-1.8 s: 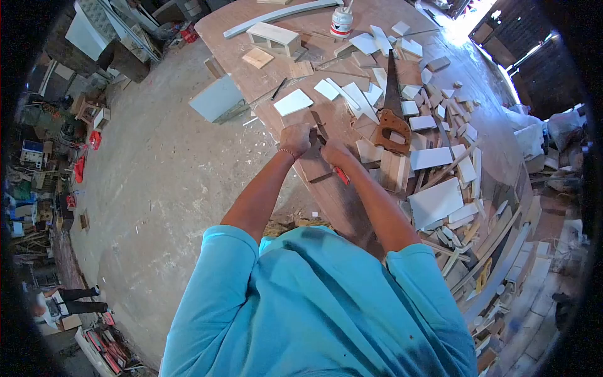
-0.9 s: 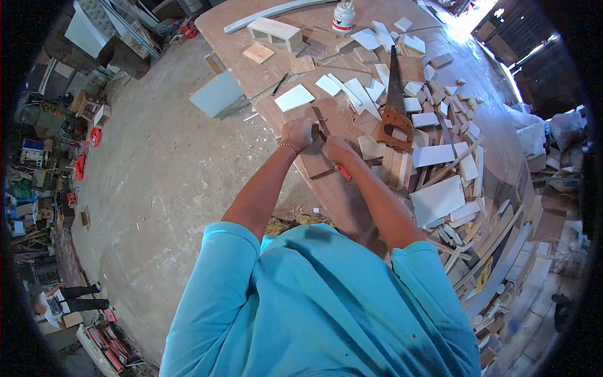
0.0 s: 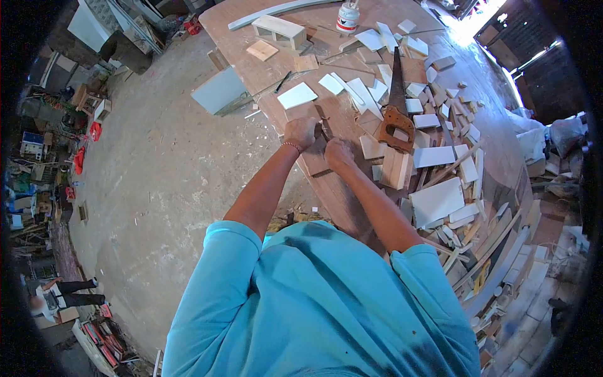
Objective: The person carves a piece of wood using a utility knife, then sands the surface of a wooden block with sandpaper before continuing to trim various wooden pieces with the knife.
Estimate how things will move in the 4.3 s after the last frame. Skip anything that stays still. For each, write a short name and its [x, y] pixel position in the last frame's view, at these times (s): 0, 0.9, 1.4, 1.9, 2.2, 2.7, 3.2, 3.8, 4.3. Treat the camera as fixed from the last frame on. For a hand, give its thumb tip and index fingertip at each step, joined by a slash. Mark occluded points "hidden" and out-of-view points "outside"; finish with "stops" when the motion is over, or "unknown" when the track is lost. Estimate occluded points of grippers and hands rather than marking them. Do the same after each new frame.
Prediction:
red utility knife: [329, 143] [328, 138] [329, 141] [333, 154] [333, 155] [334, 157] [343, 152] [345, 146] [338, 143]
square thin wooden piece: [318, 132] [318, 133] [319, 131] [318, 132] [318, 131] [314, 139] [309, 147] [311, 149] [303, 141]
left hand: [310, 135]/[312, 127] [312, 132]/[311, 129] [311, 132]/[312, 126] [311, 132]/[313, 126] [309, 133]/[312, 128] [307, 135]/[305, 125] [306, 144]/[302, 140] [268, 128]/[298, 132] [253, 134]/[288, 134]

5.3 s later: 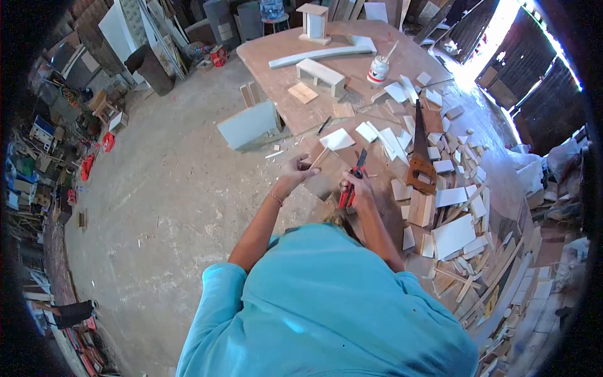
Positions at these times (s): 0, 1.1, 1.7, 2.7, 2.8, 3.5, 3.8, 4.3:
red utility knife: [353, 179] [367, 182] [370, 182] [363, 183] [362, 184] [361, 181] [363, 181] [358, 182]
square thin wooden piece: [328, 173] [351, 164] stops
left hand: [318, 170]/[311, 156] [342, 162]/[343, 160] [346, 162]/[343, 157] [346, 163]/[349, 157] stops
right hand: [346, 173]/[351, 170] [364, 183]/[367, 187] [368, 184]/[372, 188] [365, 179]/[364, 185] [364, 181]/[364, 186] [362, 180]/[362, 186] [365, 183]/[364, 185] [361, 179]/[352, 182]

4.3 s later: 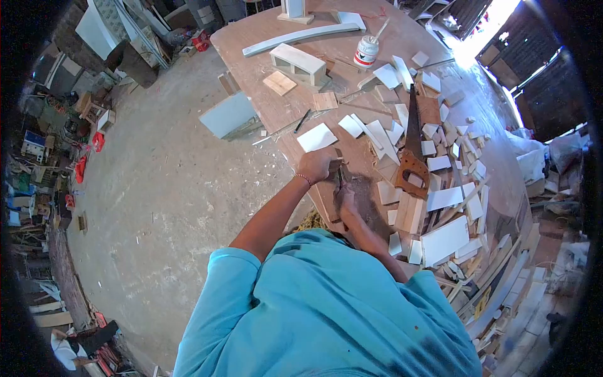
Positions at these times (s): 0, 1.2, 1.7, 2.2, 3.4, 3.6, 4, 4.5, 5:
red utility knife: [341, 185] [345, 187] [343, 183] [344, 185] [357, 184] [357, 182] [358, 182] [360, 177] hidden
square thin wooden piece: [334, 166] [333, 168] [333, 167] [333, 166] [322, 182] [323, 183] [324, 182] [330, 183] hidden
left hand: [325, 170]/[328, 164] [327, 172]/[329, 162] [327, 169]/[328, 165] [326, 170]/[327, 164] [323, 179]/[315, 177] [324, 183]/[318, 180] [324, 182]/[321, 179] [316, 166]/[317, 167] [289, 123]/[285, 113]
right hand: [344, 182]/[335, 184] [347, 183]/[348, 189] [347, 184]/[341, 192] [346, 187]/[347, 188] [345, 182]/[350, 177] [344, 182]/[350, 174] [345, 178]/[349, 169] stops

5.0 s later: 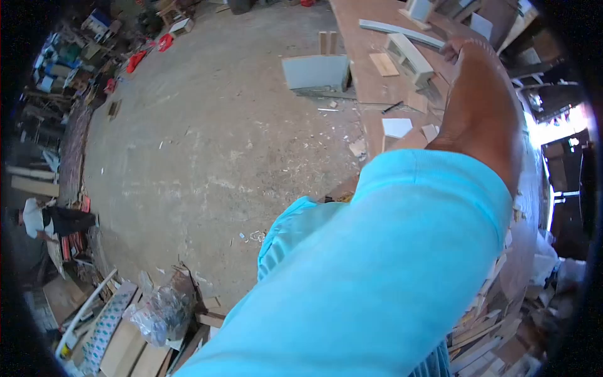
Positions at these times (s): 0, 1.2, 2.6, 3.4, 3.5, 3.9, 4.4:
red utility knife: hidden [424, 187] [404, 203] [402, 198] stops
square thin wooden piece: hidden [409, 162] [395, 174] stops
left hand: [395, 99]/[393, 89] [386, 179]/[412, 154] [390, 176]/[395, 171] stops
right hand: [426, 169]/[431, 168] [428, 174]/[426, 176] [399, 203]/[405, 206] [397, 202]/[404, 200] [396, 202]/[404, 200] [399, 203]/[405, 203] [401, 202]/[404, 202]

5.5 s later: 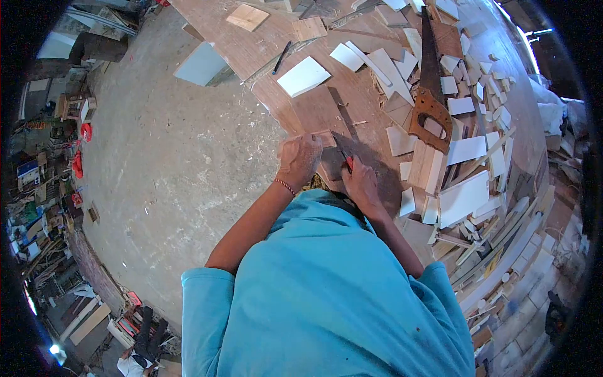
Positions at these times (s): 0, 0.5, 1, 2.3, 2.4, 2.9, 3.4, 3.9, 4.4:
red utility knife: [349, 164] [347, 159] [348, 161] [345, 154] [343, 152] [345, 154] stops
right hand: [344, 167]/[352, 165] [346, 167]/[351, 161] [346, 169]/[352, 163] [343, 159]/[347, 157] [348, 154]/[348, 154] [346, 157]/[350, 159] [347, 159]/[348, 158] [349, 160]/[349, 154] [341, 162]/[347, 161]

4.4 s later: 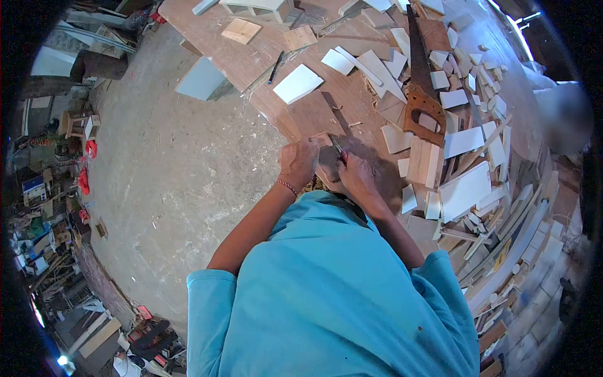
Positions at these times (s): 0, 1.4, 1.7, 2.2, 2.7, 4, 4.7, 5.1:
red utility knife: [343, 157] [343, 151] [341, 149] [339, 145] [339, 148] [348, 154] [344, 153] [339, 150]
left hand: [311, 151]/[312, 146] [310, 145]/[309, 143] [310, 140]/[308, 136] [307, 142]/[304, 140] [308, 142]/[305, 140] [315, 164]/[311, 138] [313, 151]/[314, 151] [308, 145]/[307, 141]
right hand: [339, 163]/[344, 161] [341, 159]/[348, 158] [345, 155]/[344, 154] [339, 149]/[343, 151] [340, 153]/[342, 153] [332, 151]/[334, 148] [348, 160]/[351, 156] [344, 148]/[344, 155]

